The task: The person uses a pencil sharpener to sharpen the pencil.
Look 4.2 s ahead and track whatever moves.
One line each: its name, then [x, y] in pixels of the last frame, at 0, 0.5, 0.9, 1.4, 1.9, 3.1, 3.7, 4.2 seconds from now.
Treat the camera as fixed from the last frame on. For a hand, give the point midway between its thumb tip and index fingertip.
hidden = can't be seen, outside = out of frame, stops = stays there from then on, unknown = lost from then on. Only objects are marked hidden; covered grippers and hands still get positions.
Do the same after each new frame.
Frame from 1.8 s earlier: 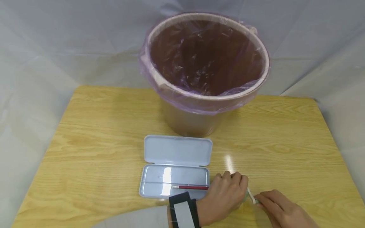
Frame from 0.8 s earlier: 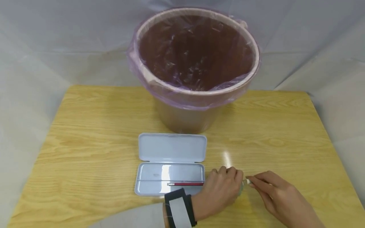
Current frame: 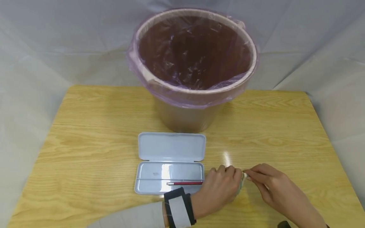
right hand: [240, 174] [232, 176] [233, 180] [234, 192] [235, 197] [241, 173] [232, 172] [233, 180]

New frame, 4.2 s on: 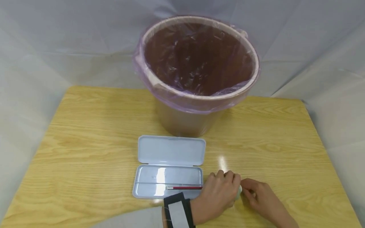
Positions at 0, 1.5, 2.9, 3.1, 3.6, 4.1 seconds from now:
right hand: [232, 185] [237, 202] [233, 173] [231, 175] [232, 191] [233, 196]

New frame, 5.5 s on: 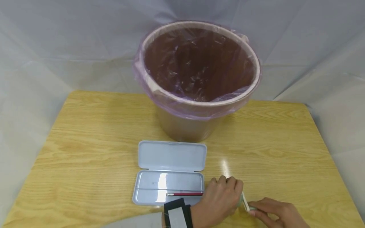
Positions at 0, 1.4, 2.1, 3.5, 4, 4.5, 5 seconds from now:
right hand: [241, 206] [234, 179] [233, 193] [241, 205] [244, 192] [241, 191] [243, 188]

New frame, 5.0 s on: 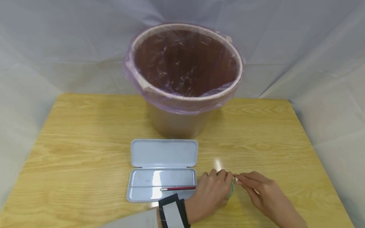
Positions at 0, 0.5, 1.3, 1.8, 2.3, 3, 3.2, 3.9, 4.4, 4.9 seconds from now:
right hand: [232, 178] [229, 173] [224, 181] [225, 192] [228, 202] [232, 193] [233, 193] [236, 180] [231, 173] [223, 173]

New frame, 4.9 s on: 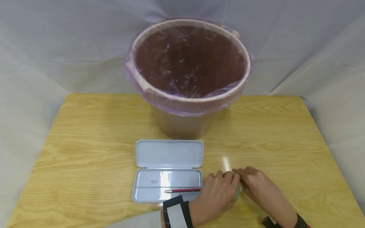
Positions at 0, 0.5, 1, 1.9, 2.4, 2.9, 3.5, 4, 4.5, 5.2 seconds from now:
right hand: [230, 175] [233, 184] [231, 194] [236, 203] [239, 199] [241, 188] [235, 174] [230, 175] [232, 183] [231, 195]

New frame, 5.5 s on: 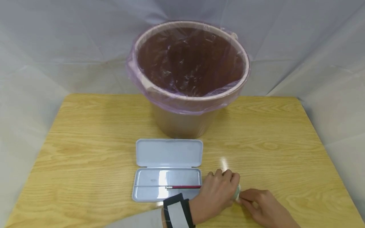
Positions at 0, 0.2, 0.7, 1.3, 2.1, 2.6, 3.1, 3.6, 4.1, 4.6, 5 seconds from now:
right hand: [231, 198] [233, 200] [236, 201] [240, 192] [235, 173] [230, 170] [229, 176] [231, 192] [235, 201] [238, 197] [239, 188]

